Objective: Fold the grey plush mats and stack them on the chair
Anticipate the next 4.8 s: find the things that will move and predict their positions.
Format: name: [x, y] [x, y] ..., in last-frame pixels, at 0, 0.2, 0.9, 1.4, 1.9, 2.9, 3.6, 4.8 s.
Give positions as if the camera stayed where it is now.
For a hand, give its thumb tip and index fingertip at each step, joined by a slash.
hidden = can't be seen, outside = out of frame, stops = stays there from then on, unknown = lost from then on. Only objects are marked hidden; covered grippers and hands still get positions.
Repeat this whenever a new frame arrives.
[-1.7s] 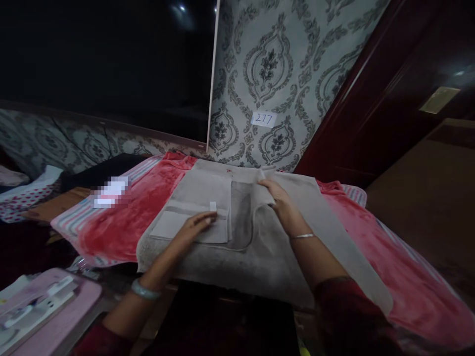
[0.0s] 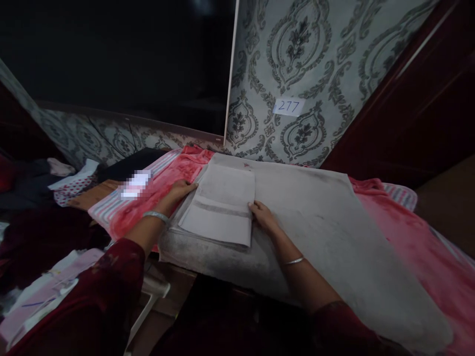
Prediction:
grey plush towel with striped end: [223, 201] [222, 199] [261, 211] [271, 232] [271, 233] [278, 222] [263, 225] [267, 215]
left hand: [199, 186]/[193, 190] [202, 187]/[194, 190] [234, 208]/[229, 200] [252, 207]/[253, 206] [253, 217]/[253, 201] [263, 189]/[255, 186] [240, 202]/[235, 197] [230, 209]/[228, 194]
right hand: [248, 204]/[247, 203] [243, 206]/[247, 199] [287, 196]/[277, 183] [286, 216]/[290, 203] [276, 231]/[278, 216] unknown

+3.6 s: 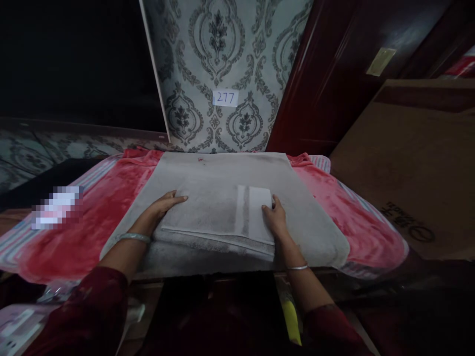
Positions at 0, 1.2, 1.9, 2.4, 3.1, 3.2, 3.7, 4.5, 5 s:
grey plush towel with striped end: [220, 215] [223, 204] [224, 202] [223, 206] stops
left hand: [191, 199]/[188, 195] [184, 208]/[181, 194] [181, 219]/[185, 218] [178, 228]/[182, 228] [228, 181]/[224, 168] [231, 183]/[226, 172] [209, 188]/[201, 181] [231, 210]/[227, 197] [202, 216]/[194, 202]
right hand: [264, 206]/[272, 195] [267, 213]/[266, 200] [268, 215]/[264, 216] [266, 226]/[261, 225] [242, 172]/[243, 163] [236, 179]/[237, 170] [232, 190]/[232, 182] [233, 199]/[233, 188] [234, 203]/[235, 192]

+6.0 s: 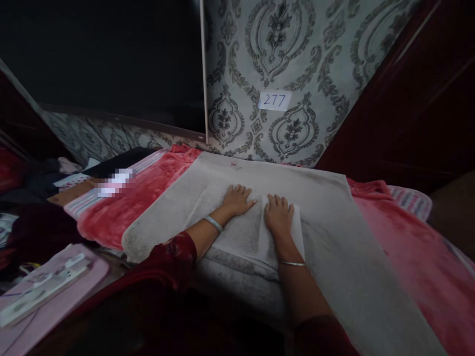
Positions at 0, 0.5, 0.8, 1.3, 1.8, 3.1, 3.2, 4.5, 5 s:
grey plush towel with striped end: [245, 223] [245, 223] [245, 223] [245, 223] [245, 223] [245, 223] [245, 223] [241, 224] [243, 209]
left hand: [255, 200]/[250, 190] [221, 190]/[219, 181] [245, 227]/[248, 207] [219, 238]/[218, 216] [238, 200]/[243, 189] [225, 242]/[234, 222] [225, 257]/[234, 232] [187, 212]/[196, 204] unknown
right hand: [269, 204]/[270, 196] [272, 203]/[272, 194] [264, 217]/[266, 203] [262, 224]/[263, 210] [277, 203]/[279, 192] [265, 230]/[266, 215] [263, 249]/[263, 230] [318, 257]/[311, 245] [307, 190]/[306, 186]

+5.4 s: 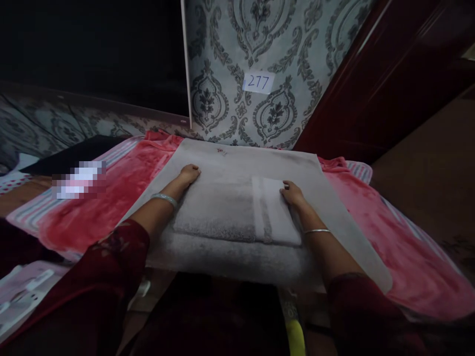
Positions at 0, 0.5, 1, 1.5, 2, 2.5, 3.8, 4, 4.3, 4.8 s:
left hand: [208, 168]/[203, 167] [251, 194]/[246, 181] [214, 175]/[209, 169] [258, 189]/[257, 179] [213, 179]/[211, 170] [248, 225]/[248, 205] unknown
right hand: [278, 187]/[279, 179] [257, 188]/[257, 180] [256, 186]/[256, 179] [260, 188]/[258, 179] [260, 189]/[259, 179] [257, 210]/[255, 197] [285, 212]/[288, 202] [286, 206]/[288, 196] [283, 204]/[287, 191] [288, 194]/[282, 180]

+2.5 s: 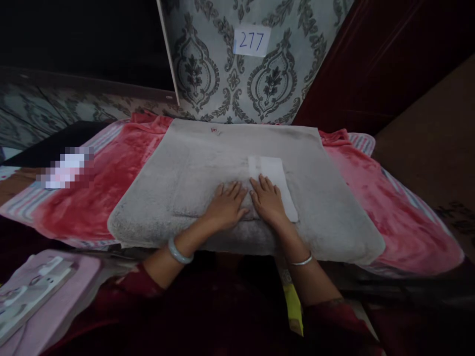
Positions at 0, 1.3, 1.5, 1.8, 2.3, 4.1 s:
grey plush towel with striped end: [233, 188] [226, 186] [227, 185] [227, 187] [235, 181] [220, 191]
right hand: [252, 189]/[250, 177] [282, 189]/[284, 179] [282, 184]/[285, 174] [279, 182]/[283, 169] [284, 171]/[277, 157] [284, 180]/[280, 172]

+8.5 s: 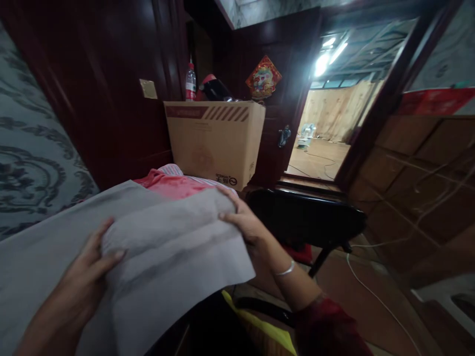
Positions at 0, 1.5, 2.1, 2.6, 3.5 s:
grey plush towel with striped end: [174, 252] [303, 199] [302, 197] [302, 198] [302, 202]
left hand: [147, 231]/[133, 205] [285, 205]/[285, 180] [275, 205]/[285, 183] [270, 202]/[281, 181] [235, 217]/[239, 197]
right hand: [217, 217]/[215, 187] [316, 213]/[321, 186] [324, 213]/[327, 184] [332, 215]/[335, 189] [311, 215]/[313, 197]

